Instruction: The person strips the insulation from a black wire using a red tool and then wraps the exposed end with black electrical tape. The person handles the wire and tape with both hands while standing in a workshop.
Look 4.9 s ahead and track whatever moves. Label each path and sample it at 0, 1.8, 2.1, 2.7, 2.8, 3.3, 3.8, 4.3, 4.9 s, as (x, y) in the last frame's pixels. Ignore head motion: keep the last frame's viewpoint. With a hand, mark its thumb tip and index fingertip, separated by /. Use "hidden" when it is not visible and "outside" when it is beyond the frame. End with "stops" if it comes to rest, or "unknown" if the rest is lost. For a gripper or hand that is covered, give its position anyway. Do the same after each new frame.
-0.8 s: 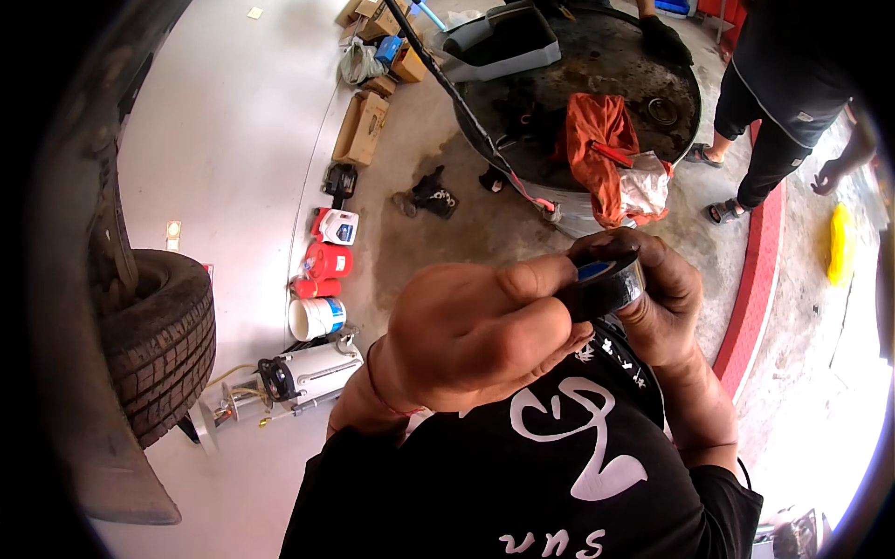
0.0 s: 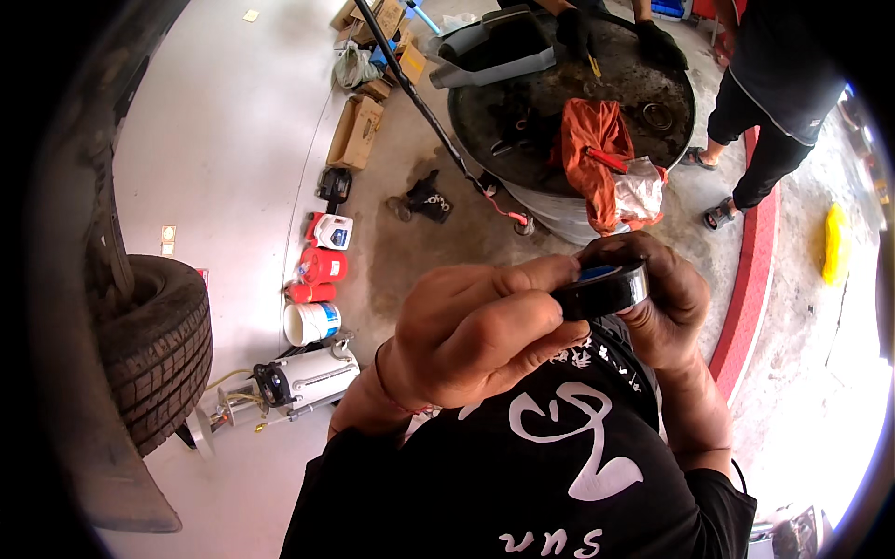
black electrical tape roll: (603, 289) (601, 278) (596, 279) (616, 269) (616, 265) (596, 265) (610, 253) (599, 196) (557, 231)
long black wire: (424, 109) (424, 109) (424, 109) (424, 109) (424, 109) (424, 109) (424, 109) (433, 119) (421, 80)
left hand: (580, 328)/(555, 299) (511, 275)/(528, 278) (532, 311)/(534, 308) (546, 281)/(566, 254) (539, 271)/(557, 248) (542, 301)/(543, 281) (473, 239)/(459, 204) (496, 225)/(500, 193) (473, 234)/(465, 200)
right hand: (606, 317)/(605, 251) (608, 294)/(625, 236) (600, 293)/(623, 238) (615, 281)/(637, 234) (614, 282)/(635, 234) (624, 248)/(604, 213) (632, 283)/(617, 229) (637, 188)/(609, 152) (590, 213)/(553, 179)

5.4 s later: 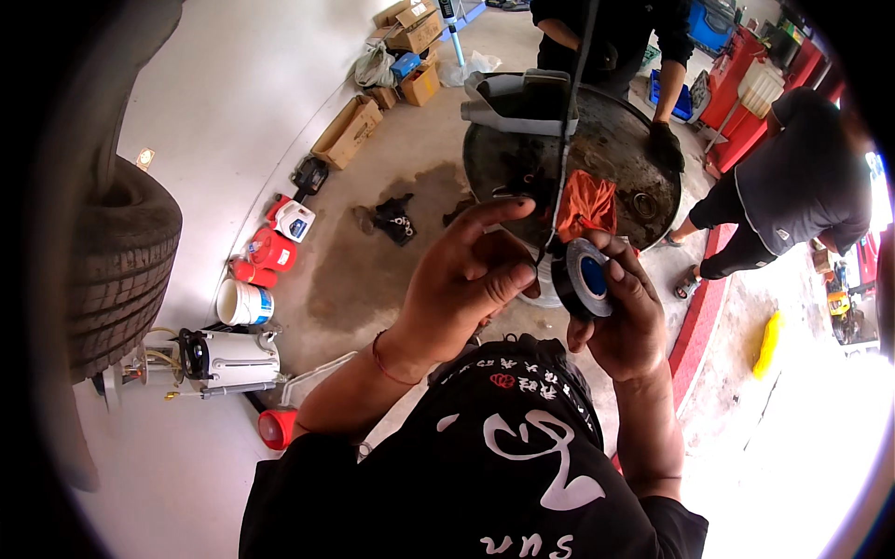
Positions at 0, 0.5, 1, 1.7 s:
black electrical tape roll: (585, 278) (586, 285) (589, 289) (553, 270)
long black wire: (565, 137) (545, 130) (583, 123) (559, 93)
left hand: (524, 268)/(524, 211) (522, 261)/(538, 232) (532, 267)/(538, 240) (520, 277)/(527, 254)
right hand: (619, 274)/(593, 235) (619, 279)/(591, 246) (628, 275)/(591, 244) (530, 291)/(558, 242)

